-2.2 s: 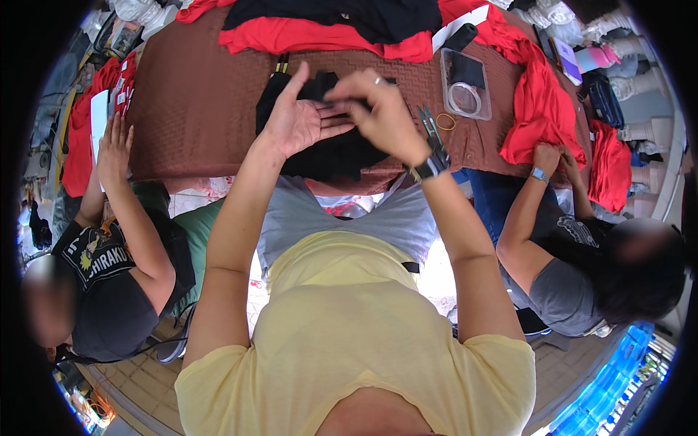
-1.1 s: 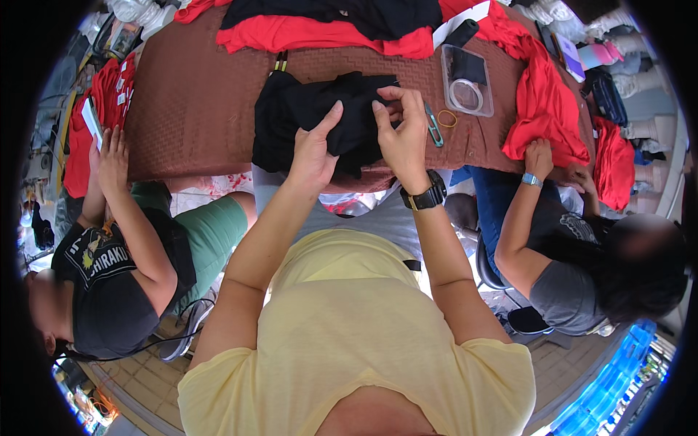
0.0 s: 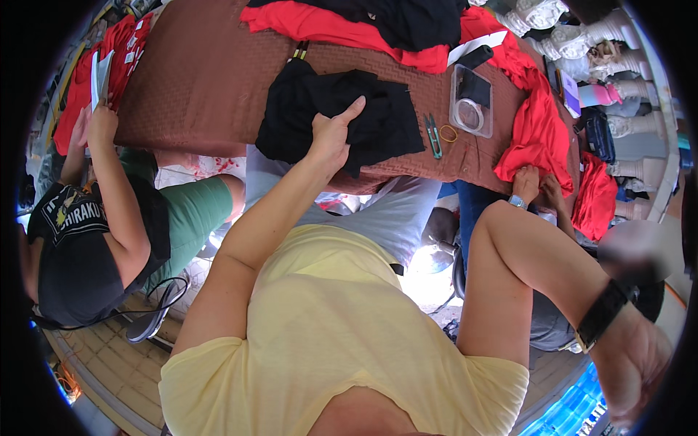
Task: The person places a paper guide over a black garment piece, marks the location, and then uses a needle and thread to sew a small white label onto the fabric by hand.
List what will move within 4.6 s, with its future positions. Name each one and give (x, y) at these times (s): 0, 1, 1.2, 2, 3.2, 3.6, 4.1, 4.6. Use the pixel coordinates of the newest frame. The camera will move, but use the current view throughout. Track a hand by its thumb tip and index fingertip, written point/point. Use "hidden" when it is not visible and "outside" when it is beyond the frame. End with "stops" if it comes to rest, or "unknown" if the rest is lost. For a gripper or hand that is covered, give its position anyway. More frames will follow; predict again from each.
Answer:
black garment piece: (336, 116) (333, 134) (336, 134) (344, 129) stops
sewing needle with black thread: (404, 91) (380, 116) (391, 106) (385, 112) stops
left hand: (366, 99)/(360, 102) (364, 116)/(371, 114) (362, 109)/(373, 107) (378, 108)/(370, 115) (372, 108)/(374, 116) stops

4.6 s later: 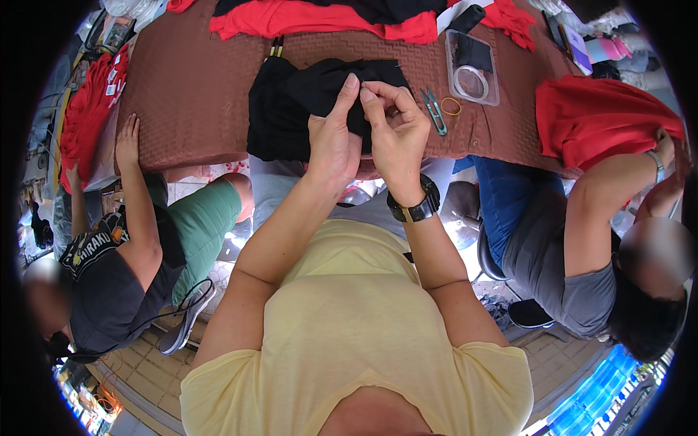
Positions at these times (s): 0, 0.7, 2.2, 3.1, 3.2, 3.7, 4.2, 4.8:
left hand: (346, 80)/(354, 90) (346, 83)/(352, 89) (345, 80)/(350, 78) (356, 86)/(355, 78) (358, 86)/(354, 79) (362, 89)/(356, 82) (364, 90)/(357, 87) (375, 95)/(366, 87)
right hand: (363, 95)/(364, 87) (362, 94)/(362, 89) (366, 83)/(366, 82) (383, 84)/(378, 87) (385, 83)/(379, 88) (384, 83)/(371, 102) (377, 88)/(371, 94) (383, 77)/(384, 70)

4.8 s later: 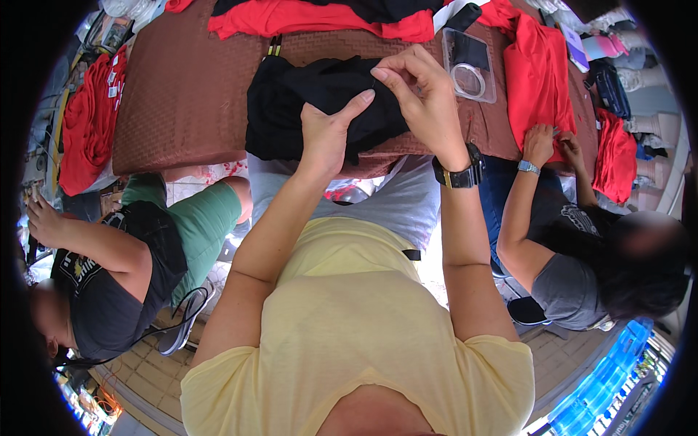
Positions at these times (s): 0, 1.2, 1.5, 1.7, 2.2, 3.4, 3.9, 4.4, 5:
black garment piece: (322, 105) (316, 103) (315, 103) (316, 104) (315, 104) (328, 105) (326, 112) (307, 108) (307, 110)
sewing needle with black thread: (369, 83) hidden hidden hidden (358, 77) hidden hidden (339, 79) (338, 81)
left hand: (372, 93)/(363, 85) (371, 84)/(367, 99) (364, 89)/(362, 94) (360, 87)/(359, 92) (359, 91)/(349, 85) (354, 103)/(339, 93) (327, 87)/(332, 86) stops
right hand: (379, 75)/(381, 69) (363, 112)/(369, 108) (369, 104)/(380, 93) (361, 109)/(376, 94) (364, 83)/(360, 76) unknown

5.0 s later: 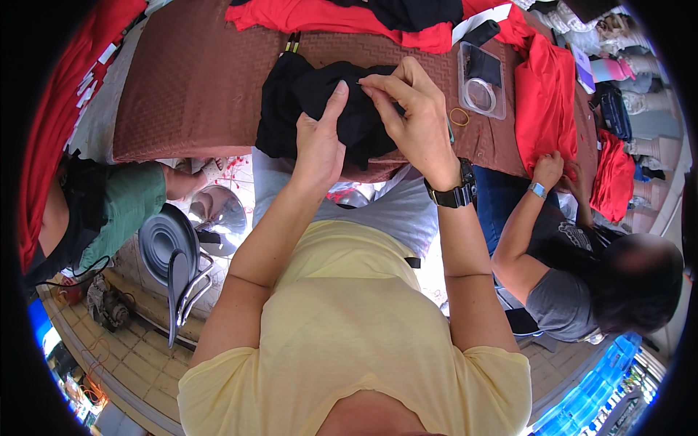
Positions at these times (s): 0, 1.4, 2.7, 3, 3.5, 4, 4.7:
black garment piece: (323, 109) (331, 107) (353, 101) (334, 96) (326, 100) (349, 110) (363, 115)
sewing needle with black thread: (359, 83) (376, 77) hidden hidden hidden hidden hidden
small white label: hidden hidden (357, 65) (316, 42) (302, 26) (331, 63) (351, 80)
left hand: (342, 86)/(349, 87) (369, 90)/(370, 87) (344, 49)/(349, 38) (291, 28)/(313, 29) (274, 30)/(286, 23) (325, 71)/(322, 65) (329, 78)/(336, 76)
right hand: (372, 94)/(369, 81) (385, 84)/(390, 77) (370, 29)/(376, 33) (364, 101)/(370, 95) (351, 73)/(350, 68) (361, 72)/(361, 56) (551, 59)/(538, 38)

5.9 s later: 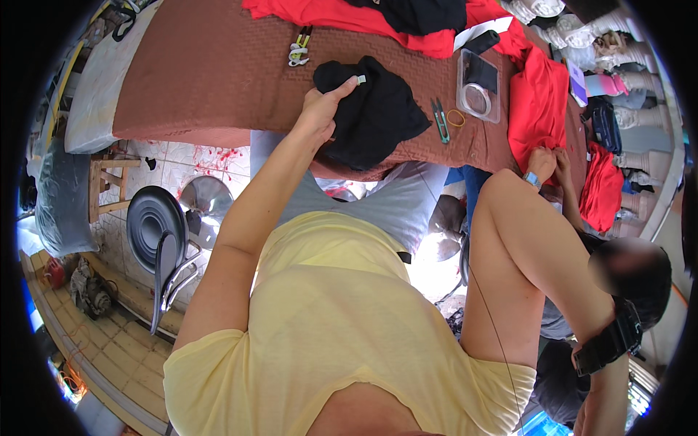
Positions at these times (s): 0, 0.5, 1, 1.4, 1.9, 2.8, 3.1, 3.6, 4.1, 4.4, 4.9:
black garment piece: (371, 113) (377, 112) (364, 108) (364, 108) (365, 107) (364, 110) (364, 111) (371, 109) (372, 109) (365, 103) (357, 102)
sewing needle with black thread: hidden hidden (378, 81) (380, 72) (380, 73) (377, 76) (382, 78) (426, 54) (404, 65) (392, 72) (374, 69)
small white label: (361, 80) (368, 64) (374, 63) (377, 63) (377, 63) (378, 69) (381, 71) (366, 70) (355, 63) (367, 58) (374, 59)
left hand: (356, 78)/(353, 79) (365, 66)/(364, 67) (366, 66)/(371, 65) (365, 66)/(370, 64) (368, 68)/(369, 62) (367, 73)/(368, 67) (370, 76)/(367, 67) (359, 72)/(343, 60) (348, 64)/(325, 50) (358, 63)/(356, 57) (363, 62)/(360, 56)
right hand: (646, 285)/(653, 283) (650, 299)/(667, 302) (378, 90)/(380, 82) (383, 84)/(385, 77) (383, 84)/(387, 76) (380, 83)/(381, 82) (385, 81)/(390, 72) (490, 55)/(479, 45) unknown

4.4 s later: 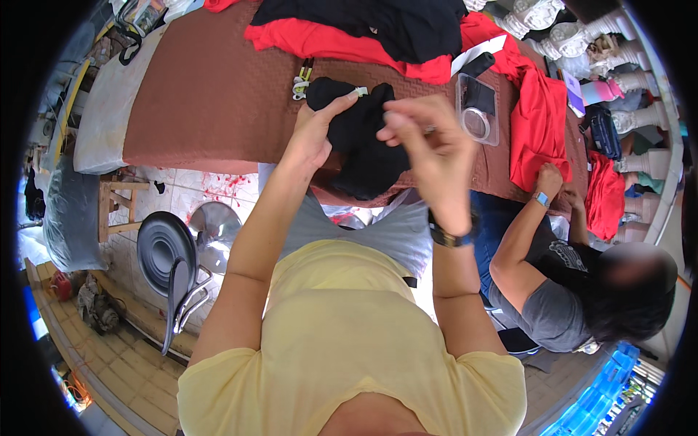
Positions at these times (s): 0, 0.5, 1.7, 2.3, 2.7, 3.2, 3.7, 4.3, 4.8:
sewing needle with black thread: (384, 111) (368, 103) (367, 107) (426, 89) (396, 94) (371, 99) stops
small white label: (361, 92) (368, 93) (367, 96) (357, 101) (339, 100) (366, 86) (371, 89) (373, 89) (376, 95)
left hand: (353, 97)/(351, 91) (358, 98)/(354, 90) (360, 103)/(356, 95) (353, 102)/(331, 84) (336, 98)/(314, 85) (355, 92)/(354, 84) (359, 93)/(356, 86) (362, 94)/(358, 86) (365, 99)/(359, 88)
right hand: (406, 122)/(403, 110) (369, 113)/(372, 108) (369, 113)/(373, 109) (501, 96)/(490, 87) unknown

